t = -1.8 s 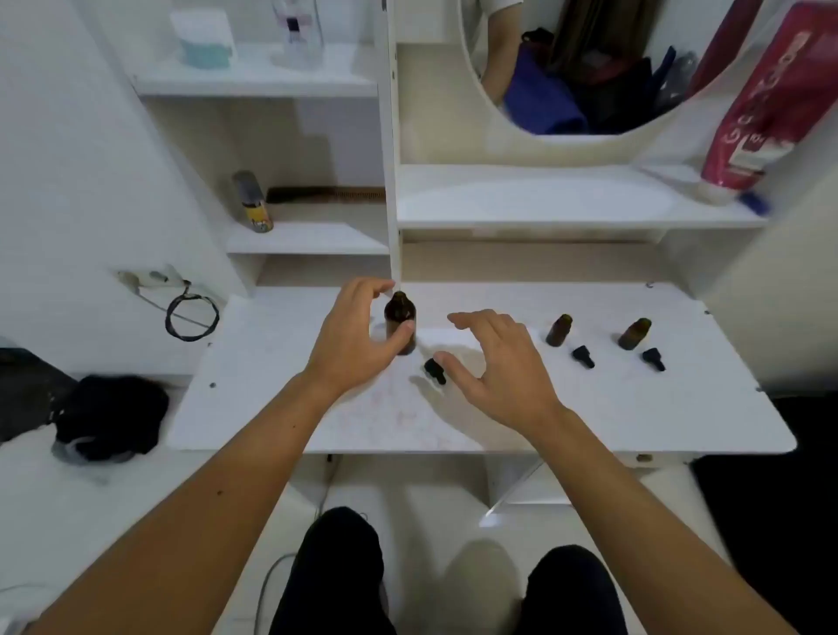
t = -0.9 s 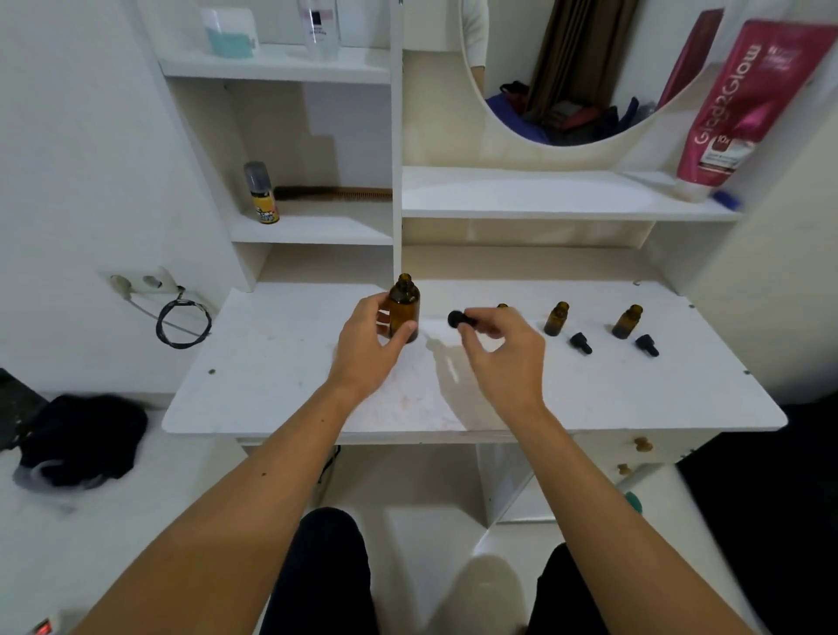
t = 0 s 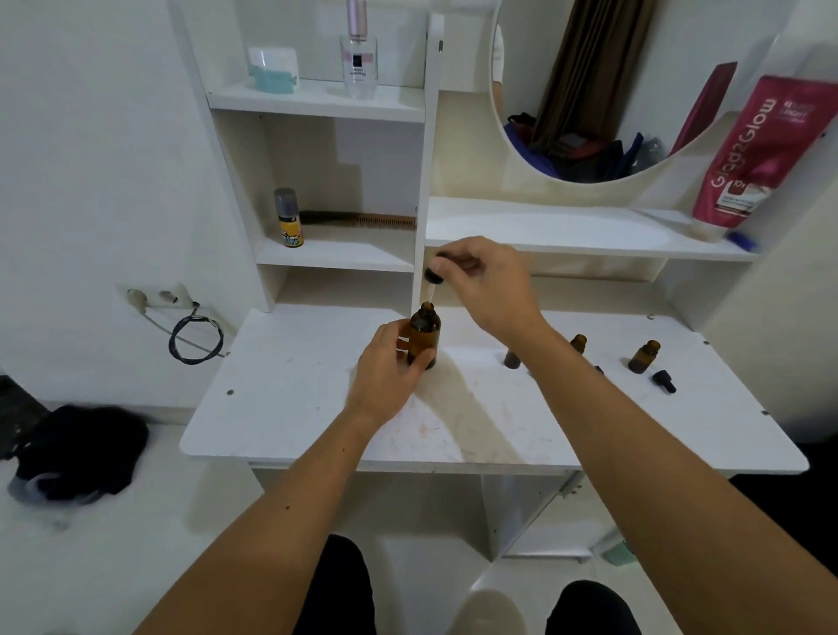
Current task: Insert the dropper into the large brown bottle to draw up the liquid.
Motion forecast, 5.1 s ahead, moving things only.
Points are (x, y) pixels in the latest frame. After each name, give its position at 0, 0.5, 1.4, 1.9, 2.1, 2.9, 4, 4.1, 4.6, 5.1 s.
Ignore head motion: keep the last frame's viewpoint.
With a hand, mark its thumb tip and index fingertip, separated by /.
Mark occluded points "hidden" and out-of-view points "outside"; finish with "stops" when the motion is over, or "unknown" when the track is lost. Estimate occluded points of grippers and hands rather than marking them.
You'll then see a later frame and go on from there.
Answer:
large glass dropper with black cap: (435, 274) (428, 300) (487, 258) (574, 298) (568, 297) (535, 320) (459, 252) (452, 254) (429, 296) (427, 294)
left hand: (432, 349)/(412, 325) (434, 350)/(413, 326) (436, 355)/(402, 330) (524, 369)/(502, 335) (528, 355)/(509, 328) (524, 356)/(516, 341) (430, 359)/(406, 347) (433, 353)/(405, 332) (437, 351)/(413, 326) (438, 349)/(414, 325)
right hand: (438, 261)/(439, 254) (430, 289)/(430, 290) (498, 244)/(499, 239) (582, 286)/(583, 280) (575, 287)/(575, 282) (537, 309)/(534, 313) (470, 239)/(470, 231) (461, 242)/(462, 234) (432, 283)/(431, 285) (430, 283)/(432, 280)

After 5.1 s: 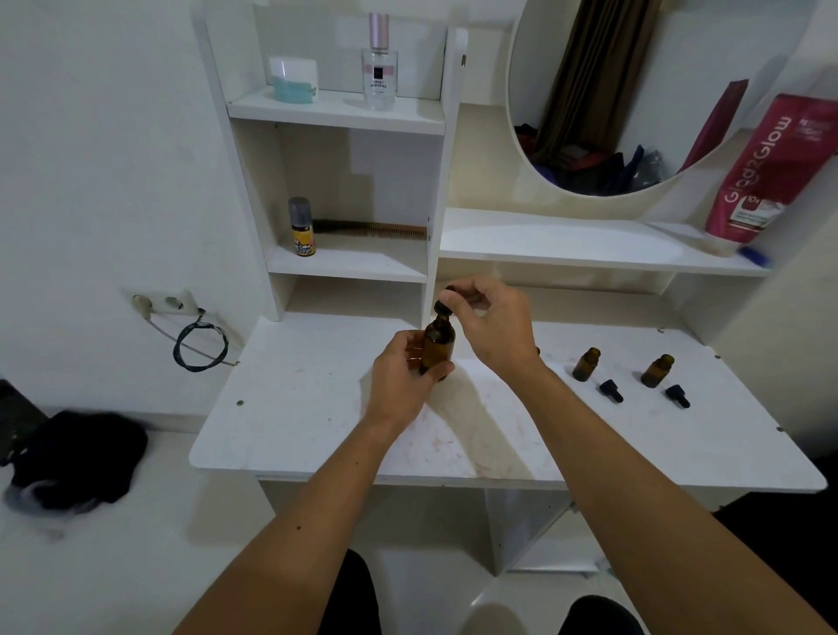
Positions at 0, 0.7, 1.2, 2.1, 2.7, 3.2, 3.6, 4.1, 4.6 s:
large glass dropper with black cap: (444, 306) (538, 277) (575, 311) (544, 330) (532, 298) (473, 272) (453, 289) (443, 313) (444, 309)
left hand: (452, 361)/(427, 336) (480, 385)/(454, 371) (549, 371)/(524, 341) (541, 368)/(531, 354) (508, 391)/(489, 360) (439, 373)/(416, 350) (442, 366)/(425, 341) stops
right hand: (446, 295)/(447, 292) (550, 265)/(549, 258) (583, 302)/(584, 297) (551, 321)/(548, 323) (540, 285)/(541, 279) (483, 259)/(486, 250) (458, 276)/(459, 271) (448, 298)/(451, 302) (448, 300)/(450, 297)

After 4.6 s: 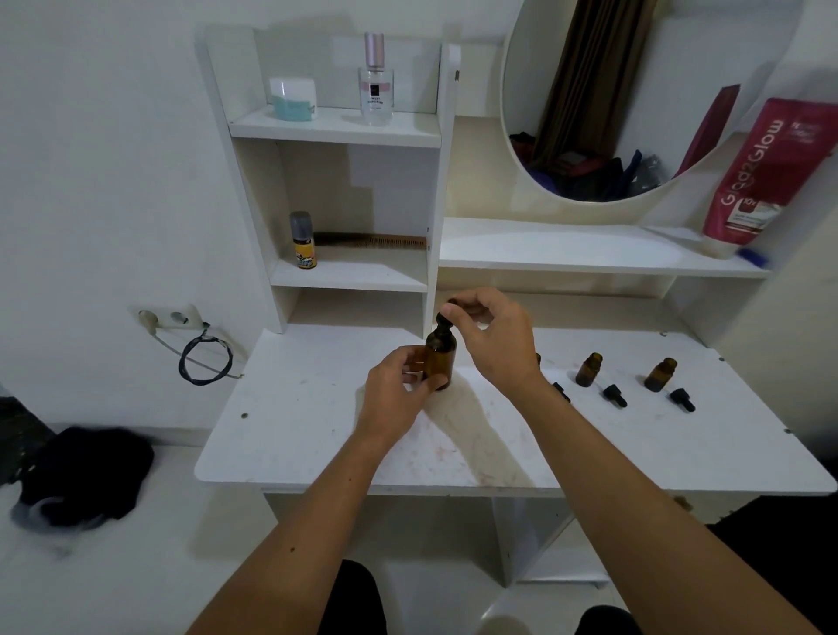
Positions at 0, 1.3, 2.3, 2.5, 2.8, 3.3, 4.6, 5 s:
large glass dropper with black cap: (445, 318) (570, 322) (543, 339) (545, 337) (551, 313) (480, 281) (443, 324) (443, 324)
left hand: (443, 374)/(426, 351) (543, 384)/(521, 352) (537, 376)/(532, 360) (539, 377)/(532, 358) (531, 387)/(511, 357) (443, 385)/(428, 370) (443, 377)/(415, 352) (483, 396)/(465, 377)
right hand: (448, 309)/(450, 305) (581, 313)/(584, 308) (552, 327)/(550, 330) (551, 327)/(550, 324) (559, 300)/(561, 295) (491, 266)/(493, 259) (469, 318)/(475, 304) (556, 377)/(562, 362)

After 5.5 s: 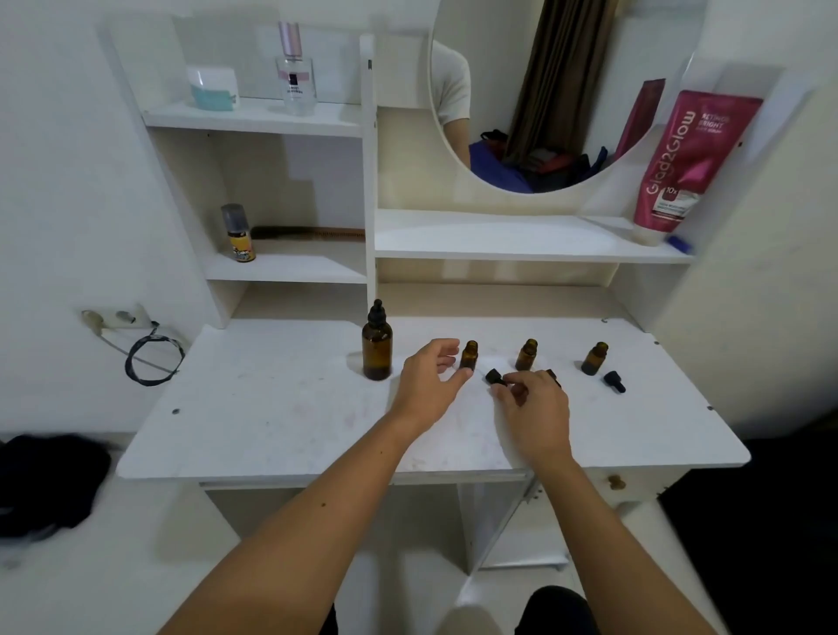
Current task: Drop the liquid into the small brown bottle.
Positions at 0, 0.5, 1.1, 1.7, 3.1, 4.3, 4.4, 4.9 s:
small black dropper cap: (496, 377) (514, 353) (490, 332) (474, 342) stops
left hand: (470, 369)/(455, 340) (474, 363)/(465, 345) (473, 364)/(466, 348) (470, 364)/(467, 349) (468, 363)/(466, 349) (398, 371)/(378, 359) (388, 363)/(360, 347) (389, 363)/(372, 340)
right hand: (499, 381)/(507, 376) (524, 360)/(525, 348) (504, 331)/(492, 319) (473, 343)/(480, 335) (480, 347)/(473, 330) (394, 325)/(403, 306) (380, 323)/(388, 305) (384, 306)/(380, 310)

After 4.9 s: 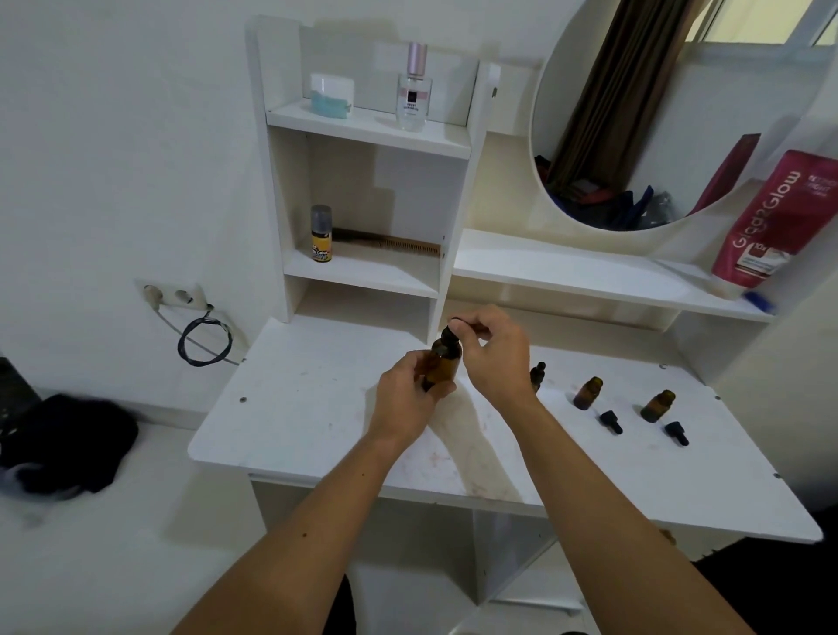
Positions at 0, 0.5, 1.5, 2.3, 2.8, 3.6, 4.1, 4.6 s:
large glass dropper with black cap: (450, 336) (464, 308) (658, 348) (617, 361) (615, 363) (516, 301) (487, 284) (456, 331)
left hand: (452, 381)/(435, 356) (455, 380)/(433, 354) (598, 432)/(573, 393) (596, 397)/(593, 383) (597, 399)/(589, 379) (482, 409)/(474, 390) (449, 384)/(423, 356) (455, 378)/(436, 351)
right hand: (460, 325)/(455, 328) (475, 298)/(472, 294) (682, 343)/(675, 337) (632, 355)/(627, 352) (628, 356)/(625, 353) (529, 290)/(529, 284) (500, 272)/(502, 265) (462, 317)/(462, 316)

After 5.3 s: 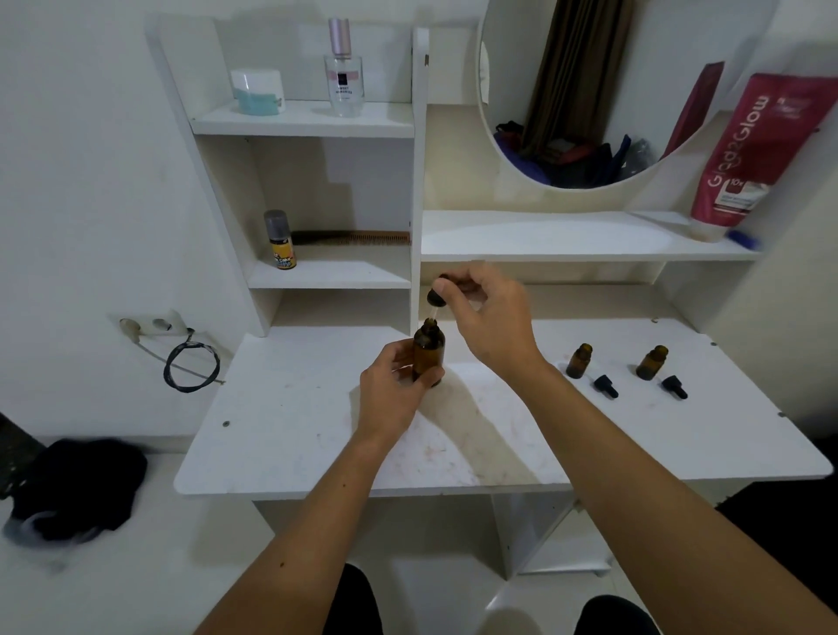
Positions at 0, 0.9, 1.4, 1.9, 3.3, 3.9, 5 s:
large glass dropper with black cap: (437, 297) (631, 316) (633, 309) (603, 328) (469, 277) (433, 302) (449, 281)
left hand: (440, 368)/(418, 343) (577, 404)/(551, 375) (595, 373)/(571, 344) (583, 364)/(577, 351) (437, 385)/(421, 370) (435, 369)/(416, 346) (435, 371)/(407, 350)
right hand: (443, 283)/(443, 279) (646, 305)/(641, 301) (648, 299)/(642, 297) (610, 317)/(607, 317) (479, 264)/(482, 255) (437, 290)/(439, 286) (461, 269)/(460, 260)

